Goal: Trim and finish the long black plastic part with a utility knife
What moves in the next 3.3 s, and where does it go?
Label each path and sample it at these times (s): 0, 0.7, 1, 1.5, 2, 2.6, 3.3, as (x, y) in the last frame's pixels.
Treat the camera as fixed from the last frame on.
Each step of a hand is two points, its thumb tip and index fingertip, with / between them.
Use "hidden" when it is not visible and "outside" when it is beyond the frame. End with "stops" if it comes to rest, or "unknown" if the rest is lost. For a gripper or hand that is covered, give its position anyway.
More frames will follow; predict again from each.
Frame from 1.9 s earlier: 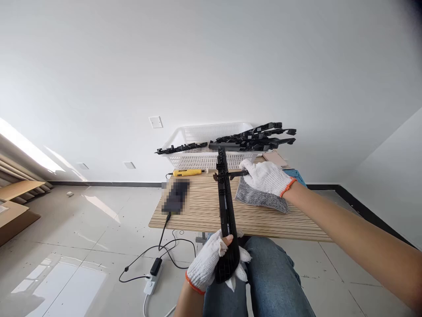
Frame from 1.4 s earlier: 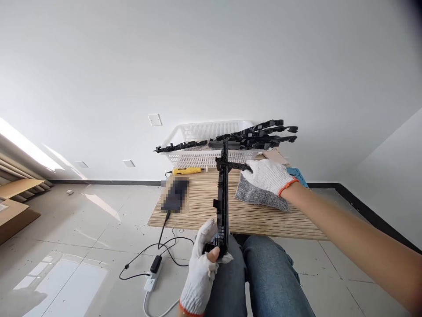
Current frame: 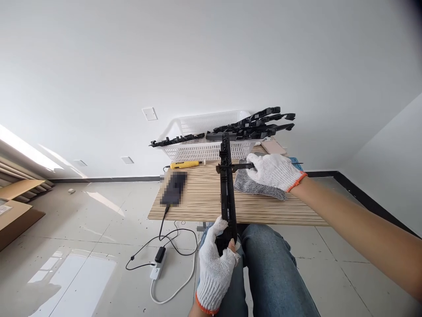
black caliper: (249, 166) (250, 166) (249, 167) (248, 169) (250, 167) (249, 180) (258, 178)
left hand: (233, 241)/(225, 224) (233, 241)/(224, 224) (233, 240)/(224, 224) (233, 240)/(224, 224) (229, 236)/(217, 221) (228, 232)/(218, 223) (227, 232)/(219, 214)
right hand: (249, 168)/(251, 162) (243, 170)/(250, 162) (245, 169)/(249, 164) (244, 172)/(245, 164) (247, 170)/(248, 164) (244, 182)/(245, 165) (241, 179)/(247, 163)

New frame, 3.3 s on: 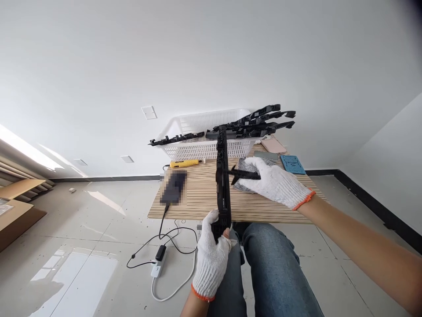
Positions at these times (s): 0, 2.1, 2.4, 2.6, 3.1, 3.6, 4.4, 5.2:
long black plastic part: (223, 181) (206, 165) (206, 165) (209, 164) (207, 169) stops
black caliper: (257, 176) (235, 204) (235, 204) (235, 204) (235, 204) (239, 195) (237, 188) (228, 189)
left hand: (226, 230)/(218, 213) (207, 205)/(197, 203) (209, 207)/(199, 204) (211, 207)/(203, 205) (211, 208)/(202, 207) (215, 212)/(204, 206) (214, 212)/(203, 204) (211, 216)/(202, 206)

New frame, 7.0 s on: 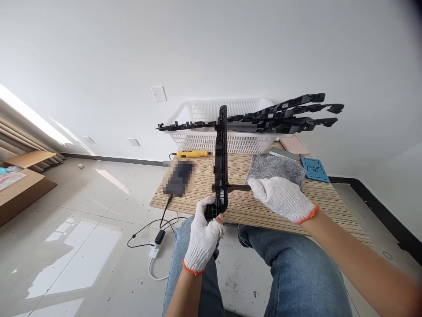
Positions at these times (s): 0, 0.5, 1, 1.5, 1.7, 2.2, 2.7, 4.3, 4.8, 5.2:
long black plastic part: (222, 160) (222, 162) (221, 160) (222, 160) (222, 160) (222, 160) (223, 162) (231, 138) (231, 139) (230, 141)
black caliper: (245, 188) (301, 156) (238, 193) stops
gray cloth: (276, 170) (276, 170) (276, 170) (252, 147) (265, 164) stops
yellow utility knife with black tip: hidden hidden hidden hidden (272, 173) (267, 169) (283, 175) hidden (270, 190) (271, 189)
left hand: (221, 213)/(214, 203) (220, 215)/(213, 203) (220, 214)/(213, 202) (224, 215)/(215, 201) (222, 215)/(214, 202) (223, 216)/(215, 202) (220, 211)/(215, 203) (235, 178)/(225, 181) (233, 180)/(225, 182) (226, 176)/(221, 186)
right hand: (260, 187)/(253, 188) (291, 165)/(291, 168) (274, 178)/(273, 164) (264, 156)/(261, 139) (278, 156)/(271, 151) (263, 170)/(264, 166) (280, 170)/(275, 170) unknown

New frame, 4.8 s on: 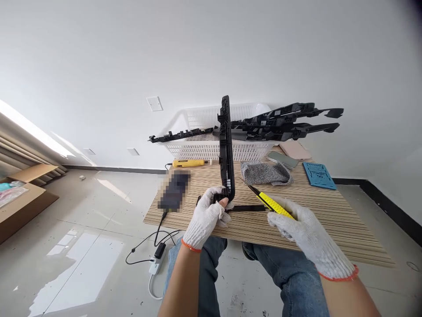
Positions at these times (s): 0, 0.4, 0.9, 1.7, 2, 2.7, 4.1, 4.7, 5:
long black plastic part: (226, 150) (226, 152) (226, 149) (216, 147) (210, 146) stops
yellow utility knife with black tip: (272, 203) (273, 202) (267, 206) (274, 235) (253, 221) (255, 226) (262, 226) stops
left hand: (230, 195)/(223, 195) (222, 190)/(218, 200) (229, 199)/(223, 195) (222, 197)/(212, 184) (216, 197)/(206, 181) (208, 190)/(204, 182) (201, 184)/(204, 186) (210, 189)/(208, 187) (210, 188)/(208, 188)
right hand: (265, 212)/(260, 201) (265, 211)/(261, 205) (261, 213)/(258, 206) (270, 240)/(265, 225) (252, 228)/(252, 215) (254, 229)/(247, 219) (262, 231)/(257, 222) stops

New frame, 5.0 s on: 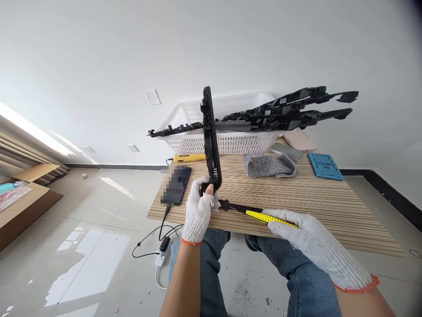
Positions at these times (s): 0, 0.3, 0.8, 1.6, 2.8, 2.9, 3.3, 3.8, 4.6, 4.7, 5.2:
long black plastic part: (210, 140) (211, 140) (211, 140) (211, 142) (219, 146) stops
yellow utility knife with black tip: (265, 217) (265, 218) (265, 217) (266, 216) (269, 210) (269, 210) (286, 199) (279, 205) (254, 188) (251, 198) (254, 183)
left hand: (213, 182)/(211, 182) (213, 182)/(211, 182) (212, 182)/(210, 182) (212, 181)/(208, 194) (217, 184)/(214, 197) (215, 183)/(213, 197) (226, 194)/(218, 192) (211, 181)/(217, 195) (199, 174)/(221, 191) (200, 174)/(221, 191) (204, 176)/(219, 190)
right hand: (266, 220)/(261, 213) (266, 221)/(261, 213) (266, 220)/(260, 213) (268, 219)/(261, 213) (271, 212)/(268, 213) (271, 212)/(268, 213) (280, 206)/(287, 219) (274, 214)/(274, 218) (256, 197)/(270, 210) (254, 200)/(265, 210) (257, 190)/(259, 177)

